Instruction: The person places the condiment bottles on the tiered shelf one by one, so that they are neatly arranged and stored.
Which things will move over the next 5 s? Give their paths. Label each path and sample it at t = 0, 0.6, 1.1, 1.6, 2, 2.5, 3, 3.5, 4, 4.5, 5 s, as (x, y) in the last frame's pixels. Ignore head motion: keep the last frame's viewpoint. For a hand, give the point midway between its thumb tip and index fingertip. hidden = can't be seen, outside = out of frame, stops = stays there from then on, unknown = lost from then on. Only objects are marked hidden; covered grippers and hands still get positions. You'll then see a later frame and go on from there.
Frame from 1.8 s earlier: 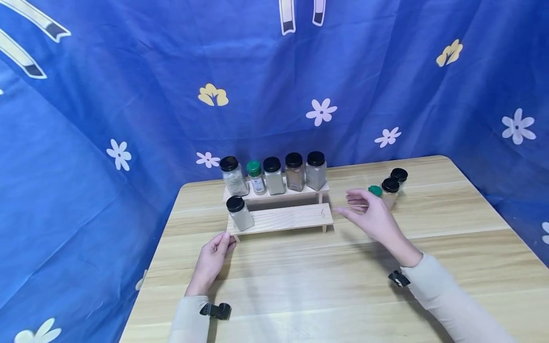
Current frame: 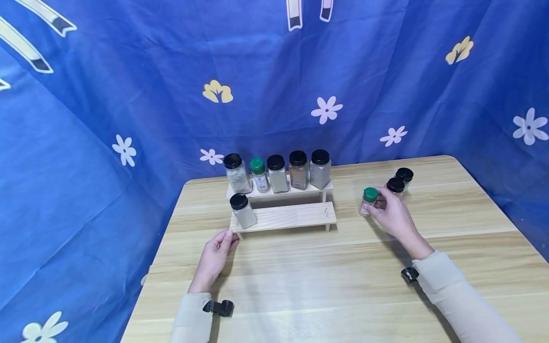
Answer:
small spice bottle with green cap: (368, 201) (343, 199) (294, 202) (268, 206) stops
right hand: (354, 200) (327, 196) (278, 199) (250, 205) (247, 207) (269, 197) (310, 187) (359, 175) (378, 178) (375, 188) (371, 190)

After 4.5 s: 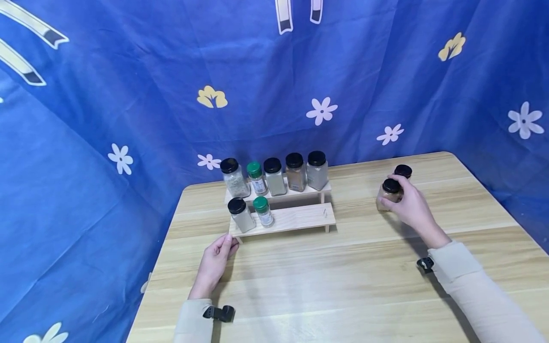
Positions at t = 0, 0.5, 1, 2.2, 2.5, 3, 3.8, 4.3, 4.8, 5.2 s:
black-capped jar of tan spice: (389, 195) (385, 197) (364, 198) (287, 209) stops
right hand: (373, 187) (369, 189) (346, 191) (264, 204) (263, 204) (270, 201) (348, 170) (382, 165) (388, 178) (386, 182)

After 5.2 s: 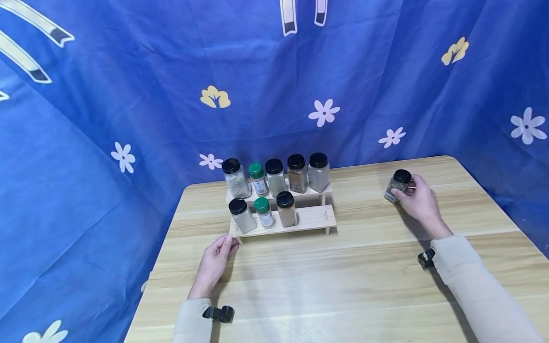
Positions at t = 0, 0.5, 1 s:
black-capped jar of green herbs: (398, 186) (375, 187) (351, 192)
right hand: (387, 184) (362, 186) (336, 194)

